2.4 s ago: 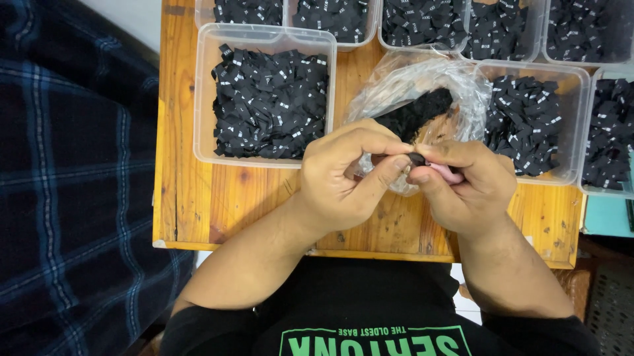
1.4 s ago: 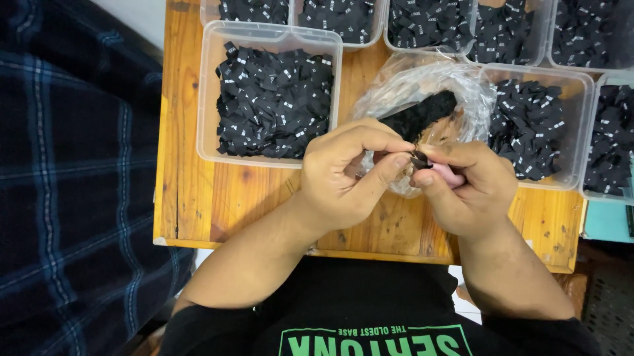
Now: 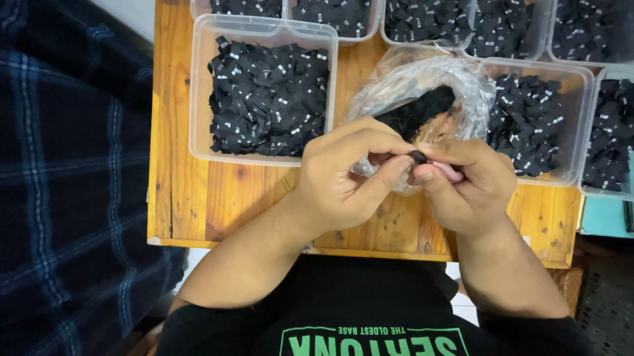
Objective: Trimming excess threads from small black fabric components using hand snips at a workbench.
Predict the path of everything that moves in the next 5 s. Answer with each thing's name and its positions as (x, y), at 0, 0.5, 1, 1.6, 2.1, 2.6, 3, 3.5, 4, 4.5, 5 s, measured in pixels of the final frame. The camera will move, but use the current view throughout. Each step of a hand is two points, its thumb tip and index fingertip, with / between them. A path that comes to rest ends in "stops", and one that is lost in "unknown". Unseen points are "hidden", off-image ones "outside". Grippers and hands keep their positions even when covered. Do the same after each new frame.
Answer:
pink thread snips: (443, 169) (443, 168) (439, 170) (440, 171) (442, 171) (459, 172) (463, 172) (466, 173) (462, 169) (438, 170) (431, 164)
small black fabric piece: (412, 154) (411, 150) (410, 153) (412, 155) (409, 150) (419, 162) (423, 164) (424, 163) (419, 157) (403, 141) (393, 145)
left hand: (407, 157)/(412, 152) (402, 153)/(408, 148) (402, 154)/(407, 150) (405, 157)/(408, 152) (400, 151)/(405, 149) (414, 164)/(416, 157) (419, 170)/(424, 158) (415, 162)/(419, 162) (411, 158)/(415, 156) (395, 144)/(410, 131) (393, 147)/(400, 143)
right hand: (420, 173)/(430, 148) (422, 170)/(428, 146) (420, 173)/(427, 147) (418, 171)/(424, 149) (418, 174)/(428, 147) (417, 168)/(429, 150) (425, 161)/(428, 157) (427, 162)/(433, 159) (426, 158)/(429, 154) (457, 166)/(418, 148) (419, 166)/(411, 154)

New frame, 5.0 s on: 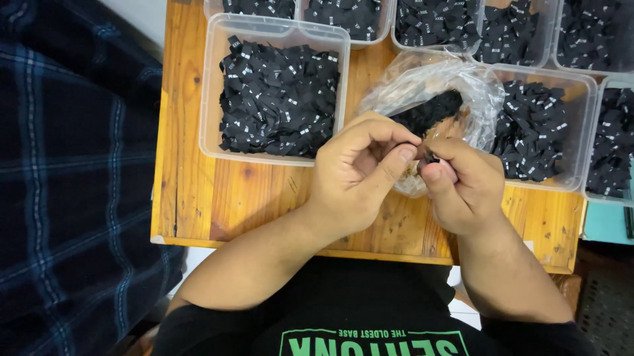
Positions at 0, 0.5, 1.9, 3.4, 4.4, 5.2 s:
pink thread snips: (442, 166) (442, 166) (446, 167) (458, 172) (452, 173) (450, 174)
small black fabric piece: (408, 144) (414, 146) (416, 147) (417, 161) stops
left hand: (409, 147)/(415, 143) (412, 148)/(418, 141) (411, 150)/(417, 144) (414, 161)/(419, 158) (413, 158)/(414, 155) (413, 158)/(413, 155)
right hand: (431, 168)/(421, 156) (426, 166)/(420, 151) (429, 163)/(419, 153) (420, 164)/(429, 152) (413, 163)/(426, 150) (413, 162)/(425, 149)

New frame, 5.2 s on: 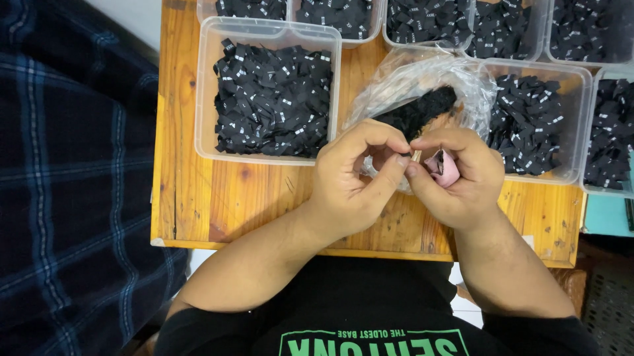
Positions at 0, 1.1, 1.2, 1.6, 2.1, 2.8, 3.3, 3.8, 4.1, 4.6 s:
left hand: (404, 154)/(403, 151) (403, 155)/(409, 151) (403, 155)/(409, 151) (402, 155)/(407, 153) (403, 152)/(409, 147) (404, 151)/(412, 140) stops

